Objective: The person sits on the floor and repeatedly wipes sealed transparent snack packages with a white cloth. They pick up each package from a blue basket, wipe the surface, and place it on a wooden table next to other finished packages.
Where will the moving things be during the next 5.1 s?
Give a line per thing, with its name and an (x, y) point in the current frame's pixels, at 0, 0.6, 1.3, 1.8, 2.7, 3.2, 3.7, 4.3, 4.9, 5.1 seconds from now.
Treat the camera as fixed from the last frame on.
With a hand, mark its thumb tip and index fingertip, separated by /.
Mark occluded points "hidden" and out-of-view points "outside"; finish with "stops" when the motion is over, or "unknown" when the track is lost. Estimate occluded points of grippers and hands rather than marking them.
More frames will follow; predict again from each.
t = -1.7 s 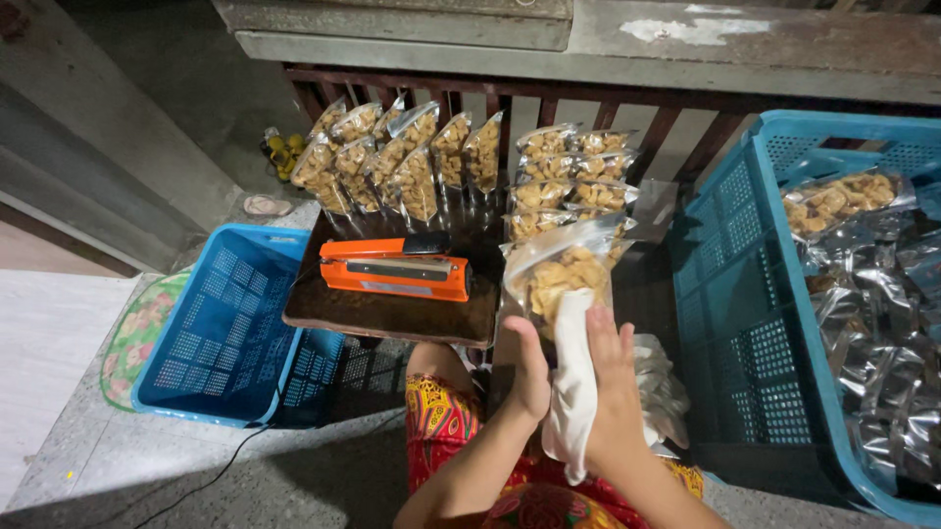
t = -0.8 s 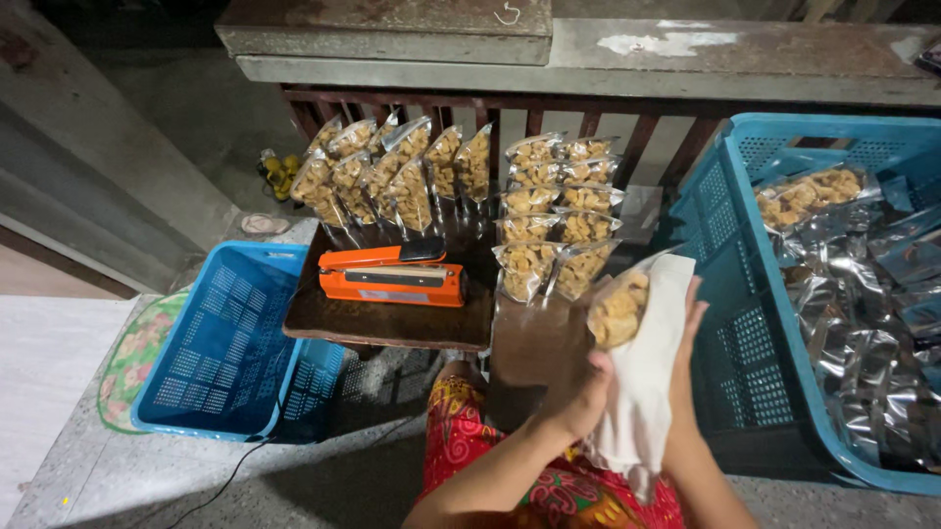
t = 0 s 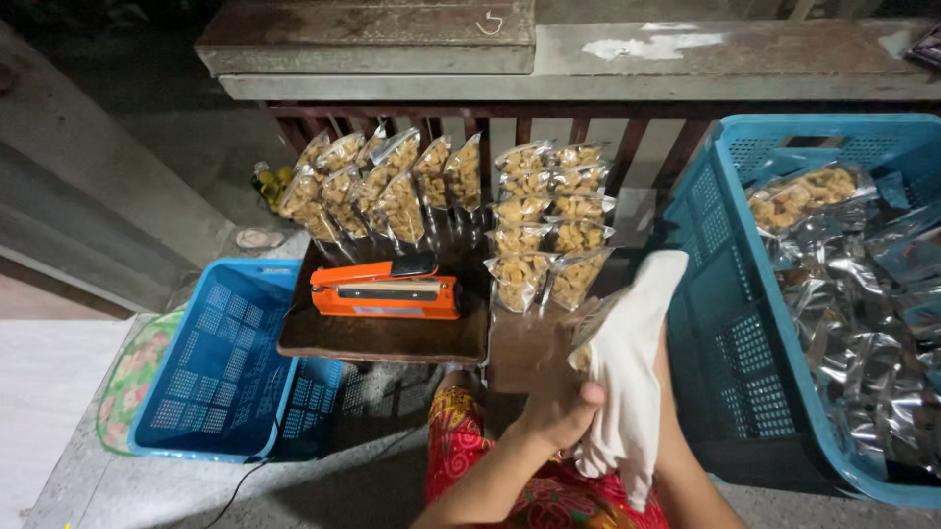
white cloth: (629, 375) (674, 353) (628, 364) (616, 363) (683, 320) (684, 319) (678, 284) (744, 310) (897, 409) (879, 404)
clear-front foil snack pouch: (591, 353) (582, 390) (558, 411) (498, 325) (435, 214) (430, 201) stops
left hand: (599, 394)/(604, 316) (539, 327)/(596, 315) (578, 354)/(590, 315) (457, 277)/(495, 263) (419, 193)/(416, 189) (412, 197)/(389, 197) (589, 247)/(585, 230) (815, 265)/(811, 237) (785, 221)/(777, 185) (781, 209)/(786, 195)
right hand: (626, 323)/(621, 298) (666, 307)/(662, 302) (610, 319)/(595, 295) (649, 334)/(637, 309) (760, 257)/(747, 262) (758, 259)/(746, 271) (760, 262)/(739, 241) (770, 344)/(749, 337) outside outside

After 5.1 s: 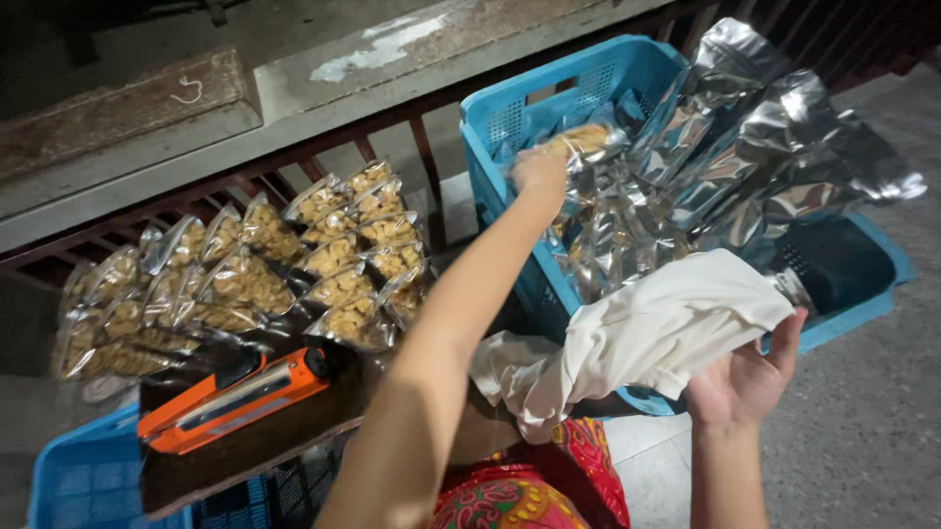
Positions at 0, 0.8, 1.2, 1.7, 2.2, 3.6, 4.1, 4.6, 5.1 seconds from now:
white cloth: (647, 335) (596, 329) (476, 382) (466, 397) (473, 405) (445, 376) (449, 364) (447, 384) (449, 392)
clear-front foil snack pouch: (573, 145) (452, 403) (439, 477) (413, 436) (409, 439) (417, 472) (421, 468) (409, 445) (407, 450)
left hand: (550, 170)/(550, 155) (305, 411)/(344, 400) (329, 453)/(364, 448) (331, 375)/(352, 368) (346, 388)/(358, 381) (364, 398)/(387, 380) (383, 392)/(389, 365) (395, 364)/(405, 359) (385, 365)/(399, 362)
right hand: (806, 313)/(760, 277) (631, 295)/(604, 287) (446, 364)/(427, 354) (450, 372)/(443, 357) (455, 387)/(455, 368) (453, 396)/(425, 365) (444, 379)/(430, 355) (452, 389)/(432, 356) (455, 411)/(434, 373)

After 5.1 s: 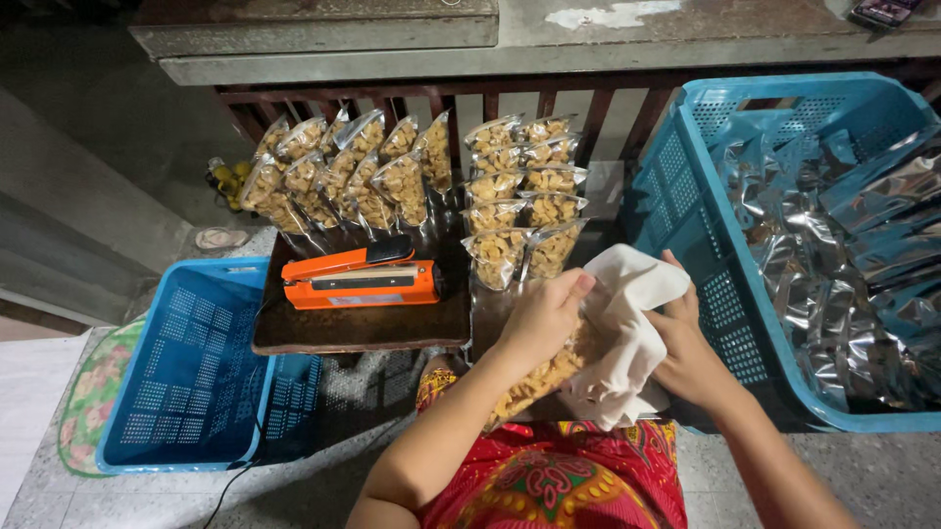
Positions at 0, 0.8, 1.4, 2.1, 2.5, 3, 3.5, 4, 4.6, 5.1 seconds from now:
white cloth: (625, 331) (631, 315) (619, 347) (602, 366) (609, 368) (614, 358) (621, 372) (625, 373) (603, 366) (623, 362)
clear-front foil snack pouch: (547, 370) (548, 378) (558, 346) (546, 388) (552, 397) (556, 384) (570, 378) (569, 341) (544, 379) (553, 341)
left hand: (589, 281)/(591, 286) (595, 282)/(601, 288) (570, 280)/(575, 280) (577, 294)/(580, 296) (575, 308)/(573, 304) (573, 298)/(575, 294) (591, 299)/(604, 294) (560, 274)/(586, 259) (557, 295)/(574, 286) (540, 265)/(559, 251)
right hand: (624, 349)/(616, 309) (615, 335)/(615, 300) (643, 331)/(634, 318) (588, 322)/(606, 328) (598, 330)/(596, 319) (614, 303)/(600, 310) (616, 329)/(638, 334) (638, 350)/(654, 349) (595, 327)/(601, 314) (628, 339)/(626, 321)

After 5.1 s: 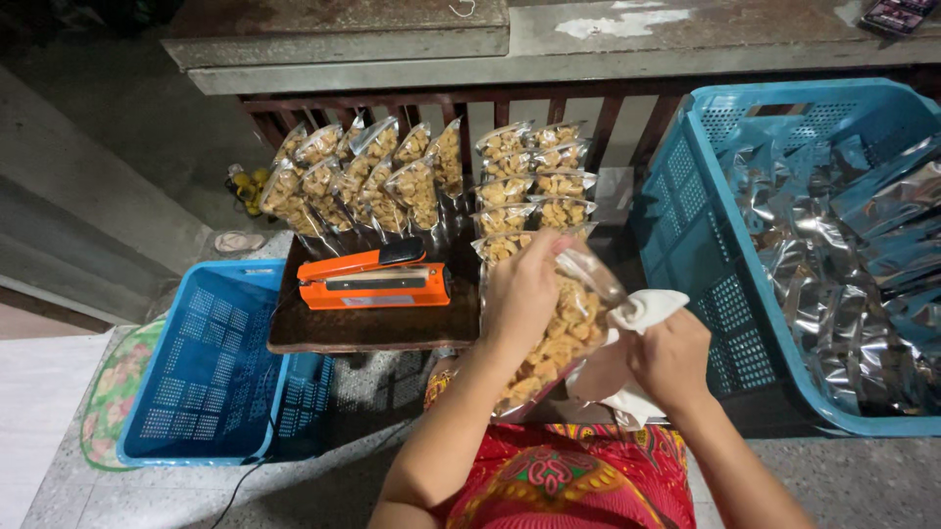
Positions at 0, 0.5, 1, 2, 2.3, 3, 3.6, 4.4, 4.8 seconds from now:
white cloth: (623, 353) (649, 343) (624, 359) (650, 327) (643, 337) (572, 285) (571, 300) (604, 337) (570, 338)
clear-front foil snack pouch: (556, 331) (585, 357) (555, 336) (599, 307) (559, 257) (538, 279) (532, 276) (529, 253) (530, 257)
left hand: (544, 256)/(562, 243) (608, 279)/(624, 273) (557, 259)/(575, 249) (584, 320)/(579, 282) (546, 278)/(555, 261) (530, 348)/(572, 295) (546, 329)/(562, 296) (472, 272)/(515, 264) (482, 255)/(515, 233)
right hand: (628, 331)/(627, 313) (660, 306)/(649, 293) (628, 339)/(624, 319) (650, 328)/(651, 304) (708, 329)/(662, 310) (580, 274)/(571, 249) (555, 293)/(569, 252) (597, 324)/(609, 291) (581, 382)/(572, 347)

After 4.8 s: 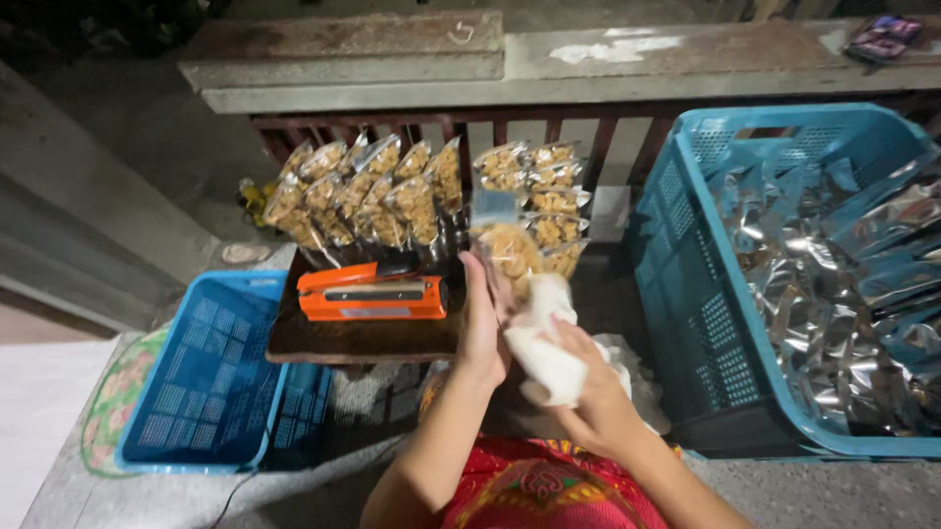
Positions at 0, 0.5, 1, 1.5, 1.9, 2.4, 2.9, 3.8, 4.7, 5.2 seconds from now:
white cloth: (547, 345) (540, 310) (530, 364) (610, 371) (639, 397) (628, 397) (620, 399) (617, 393) (740, 312) (932, 371)
clear-front foil snack pouch: (507, 264) (506, 274) (440, 234) (427, 173) (438, 194) (432, 200) (432, 200) (436, 192) (454, 191) (454, 191)
left hand: (461, 262)/(496, 242) (525, 306)/(512, 266) (425, 224)/(414, 214) (434, 177)/(419, 164) (428, 196)/(423, 187) (381, 212)/(371, 228) (353, 215)/(373, 210) (455, 225)/(450, 213) (795, 270)/(779, 261) outside
right hand: (557, 389)/(548, 354) (519, 309)/(537, 263) (540, 322)/(538, 335) (655, 336)/(657, 322) (683, 364)/(683, 357) (655, 363)/(656, 362) (639, 356)/(639, 358) (636, 339)/(635, 344) (914, 338)/(817, 301) outside

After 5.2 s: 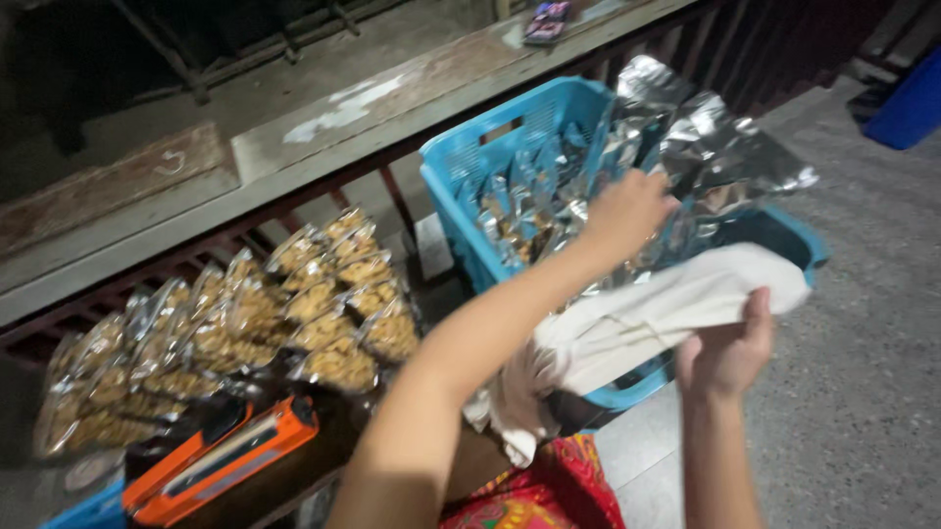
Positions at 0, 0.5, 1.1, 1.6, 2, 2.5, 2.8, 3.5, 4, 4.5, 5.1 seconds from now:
white cloth: (647, 323) (697, 308) (590, 324) (470, 398) (482, 396) (420, 421) (422, 448) (392, 468) (408, 458) (375, 483) (400, 508)
clear-front foil snack pouch: (735, 179) (741, 171) (511, 202) (446, 386) (471, 421) (467, 474) (473, 481) (451, 490) (424, 441) (428, 476) (419, 473)
left hand: (687, 199)/(666, 183) (768, 181)/(757, 159) (449, 198)/(453, 182) (347, 354)/(358, 347) (372, 381)/(381, 382) (391, 408)/(387, 388) (373, 426)/(393, 409) (347, 443)/(361, 435) (323, 431)/(340, 419) (327, 450)/(359, 429) (294, 457)/(340, 452)
right hand: (778, 291)/(744, 260) (769, 292)/(744, 271) (623, 308)/(656, 246) (468, 370)/(455, 334) (474, 368)/(467, 358) (445, 452)/(419, 402) (416, 417)/(409, 404) (410, 453)/(365, 433) (431, 452)/(406, 438) (360, 495)/(346, 463) outside/(405, 490)

